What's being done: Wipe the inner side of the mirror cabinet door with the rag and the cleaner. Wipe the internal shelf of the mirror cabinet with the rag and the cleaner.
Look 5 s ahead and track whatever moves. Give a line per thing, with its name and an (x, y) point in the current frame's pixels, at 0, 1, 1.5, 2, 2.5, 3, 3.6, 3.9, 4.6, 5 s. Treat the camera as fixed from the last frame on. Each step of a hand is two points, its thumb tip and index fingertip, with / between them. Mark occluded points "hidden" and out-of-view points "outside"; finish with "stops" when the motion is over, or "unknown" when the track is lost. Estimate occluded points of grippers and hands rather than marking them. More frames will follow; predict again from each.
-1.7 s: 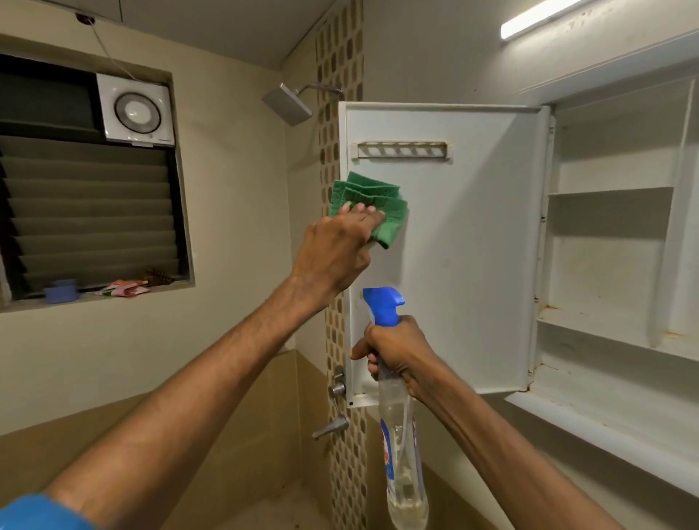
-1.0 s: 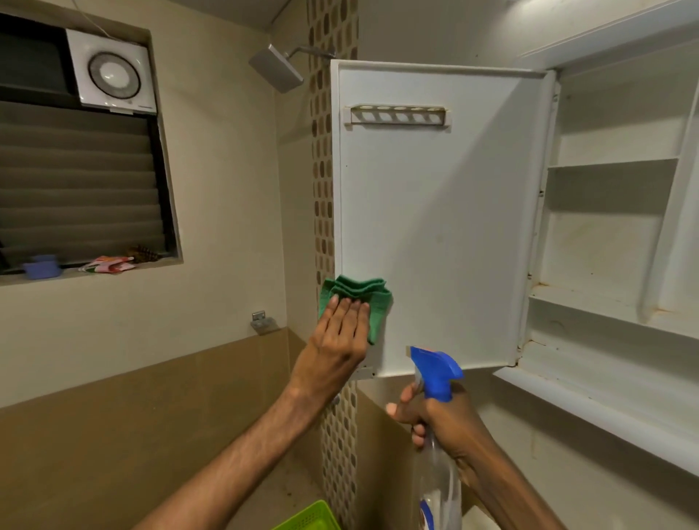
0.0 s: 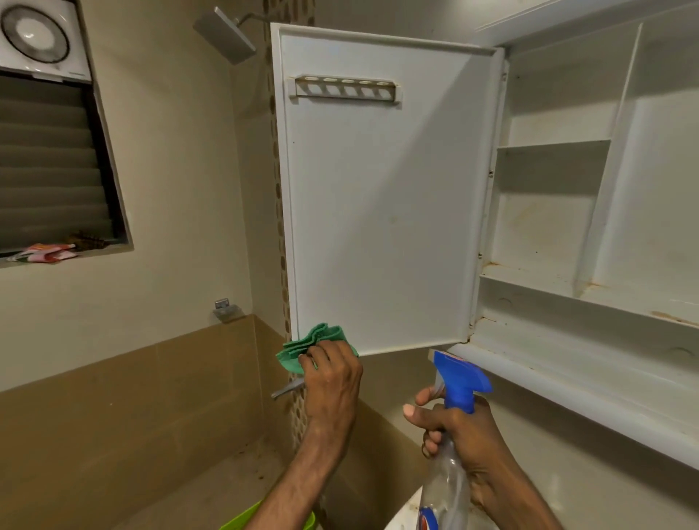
green cleaning rag: (312, 345) (398, 346) (433, 340) (461, 324) (462, 339) (495, 192) (503, 115) (496, 92) (510, 80) (506, 61)
clear spray bottle with blue nozzle: (449, 470) (529, 476) (533, 470) (550, 489) (574, 480) (619, 327) (616, 178) (608, 173) (614, 181) (638, 193)
left hand: (326, 370)/(328, 369) (418, 378)/(418, 366) (457, 369)/(456, 361) (460, 325)/(460, 323) (469, 322)/(465, 323) (496, 195)/(501, 180) (529, 126)/(518, 109) (513, 103)/(489, 81) (529, 95)/(531, 89) (538, 25)/(550, 29)
right hand: (401, 417)/(417, 405) (480, 416)/(488, 404) (487, 414)/(497, 402) (502, 428)/(512, 415) (530, 412)/(545, 402) (555, 249)/(573, 240) (568, 129)/(575, 107) (555, 117)/(563, 105) (557, 104)/(565, 107) (587, 133)/(590, 116)

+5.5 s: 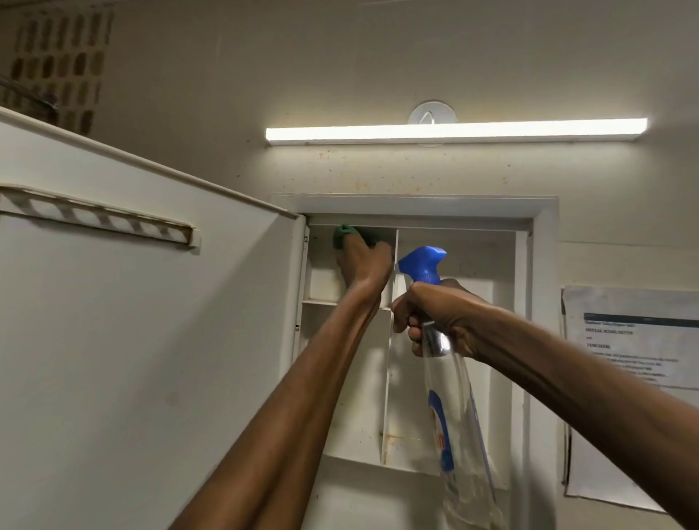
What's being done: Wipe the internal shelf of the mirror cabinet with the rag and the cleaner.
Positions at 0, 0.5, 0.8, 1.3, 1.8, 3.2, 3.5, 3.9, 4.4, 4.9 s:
green cleaning rag: (347, 235) (386, 247) (384, 265) (381, 296) (349, 251) (369, 250) (380, 262) (378, 291) (359, 292) (340, 293)
clear spray bottle with blue nozzle: (449, 390) (451, 392) (441, 397) (445, 409) (442, 415) (476, 435) (440, 431) (406, 428) (401, 433) (436, 438)
left hand: (375, 251)/(375, 248) (383, 278)/(392, 271) (369, 284)/(377, 285) (367, 291)/(363, 298) (339, 264)/(331, 275) (385, 265)/(378, 263) (367, 284)/(370, 290) (365, 290)/(371, 294) unknown
right hand: (402, 329)/(397, 316) (408, 340)/(407, 326) (395, 346)/(390, 330) (404, 352)/(401, 337) (401, 348)/(401, 335) (429, 374)/(427, 357) (399, 375)/(394, 357) (367, 368)/(365, 349) (363, 370)/(360, 351) (390, 374)/(385, 354)

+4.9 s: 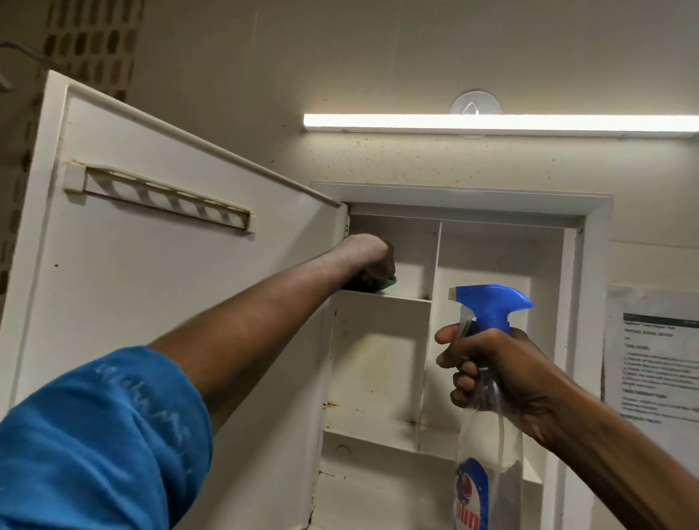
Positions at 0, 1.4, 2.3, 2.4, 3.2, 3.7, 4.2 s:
green cleaning rag: (377, 283) (415, 291) (354, 358) (356, 359) (348, 313) (351, 306) (357, 310)
clear spray bottle with blue nozzle: (489, 429) (488, 449) (450, 481) (432, 478) (400, 448) (416, 458) (413, 499)
left hand: (376, 272)/(367, 278) (416, 282)/(411, 292) (349, 329)/(345, 338) (355, 339)/(349, 345) (355, 331)/(357, 326) (369, 323)/(374, 322) (355, 334)/(360, 323)
right hand: (441, 366)/(435, 345) (441, 368)/(436, 347) (398, 393)/(399, 380) (385, 391)/(386, 378) (378, 362)/(387, 366) (383, 364)/(405, 364) (368, 404)/(391, 397)

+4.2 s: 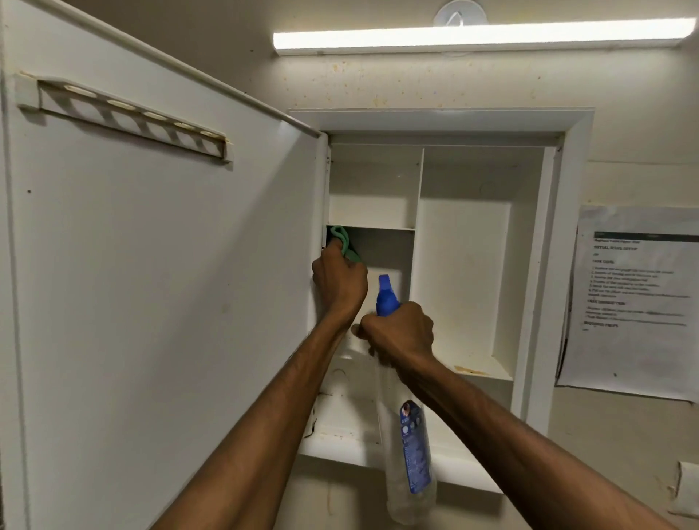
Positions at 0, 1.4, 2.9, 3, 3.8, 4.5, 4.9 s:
green cleaning rag: (343, 243) (400, 262) (333, 258) (339, 252) (354, 244) (380, 277) (389, 326)
clear spray bottle with blue nozzle: (401, 400) (421, 425) (408, 396) (394, 383) (416, 391) (443, 407) (439, 422)
left hand: (342, 265)/(347, 255) (394, 285)/(414, 262) (338, 273)/(326, 275) (345, 270)/(328, 265) (369, 267)/(369, 252) (380, 314)/(401, 290) (377, 346)/(377, 343)
right hand: (358, 327)/(379, 320) (387, 371)/(394, 366) (374, 328)/(379, 322) (364, 316)/(370, 313) (380, 336)/(391, 331) (406, 359)/(413, 344) (403, 371)/(408, 355)

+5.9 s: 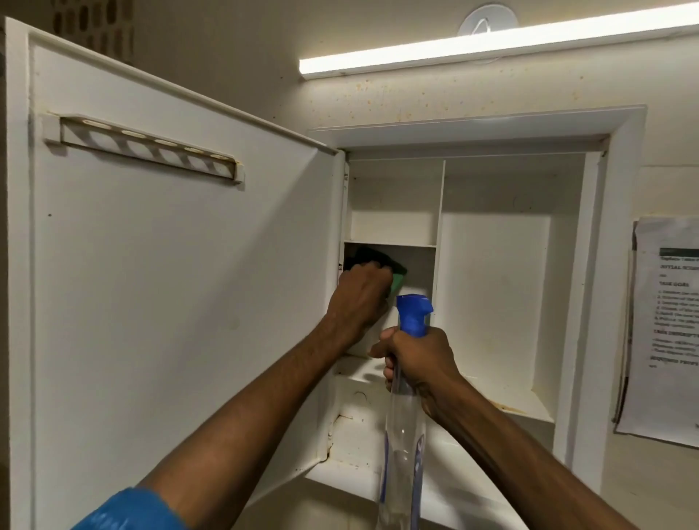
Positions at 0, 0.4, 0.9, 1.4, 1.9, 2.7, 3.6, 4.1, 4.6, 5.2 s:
green cleaning rag: (380, 264) (383, 273) (388, 299) (378, 323) (384, 358) (411, 358) (408, 379) (396, 339) (468, 206) (469, 169)
clear spray bottle with blue nozzle: (405, 421) (400, 431) (392, 455) (405, 487) (432, 511) outside outside outside (549, 378) (515, 303)
left hand: (378, 291)/(382, 279) (372, 300)/(380, 287) (373, 311)/(384, 296) (372, 339)/(380, 317) (386, 348)/(372, 343) (410, 368)/(403, 359) (397, 381)/(408, 371) (383, 341)/(386, 346) (476, 197)/(472, 212) (478, 185)/(477, 190)
right hand: (376, 351)/(382, 343) (366, 369)/(375, 362) (361, 370)/(370, 381) (359, 399)/(384, 414) (385, 419)/(401, 435) (412, 431)/(429, 448) (381, 448)/(400, 460) (439, 463)/(455, 469) (486, 280)/(504, 271) (484, 223)/(499, 230)

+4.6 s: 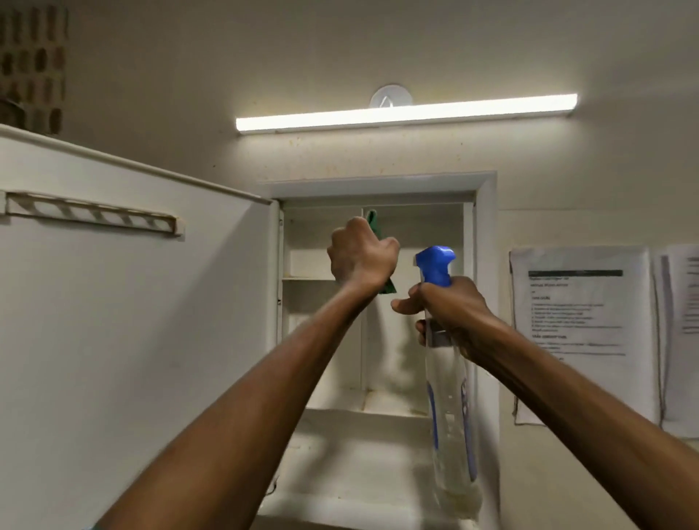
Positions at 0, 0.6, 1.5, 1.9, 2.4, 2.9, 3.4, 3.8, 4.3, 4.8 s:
green cleaning rag: (378, 246) (381, 215) (393, 234) (420, 235) (443, 234) (443, 241) (443, 271) (441, 294) (444, 330) (446, 392)
clear spray bottle with blue nozzle: (448, 380) (425, 322) (478, 391) (478, 404) (445, 387) (425, 372) (448, 427) (457, 451) (457, 492) (465, 529)
left hand: (384, 238)/(380, 251) (388, 228)/(388, 231) (418, 246)/(410, 240) (443, 256)/(444, 234) (433, 237)/(441, 224) (428, 241)/(445, 226) (428, 285)/(446, 265) (432, 306)/(446, 287) (431, 341)/(448, 322) (439, 393)/(444, 380)
right hand: (397, 305)/(412, 296) (398, 256)/(409, 263) (442, 346)/(440, 349) (444, 372)/(452, 371) (411, 335)/(422, 336) (401, 291)/(411, 304) (407, 351)/(425, 363) (426, 364)/(442, 387) (415, 400)/(436, 429) (426, 442)/(442, 466)

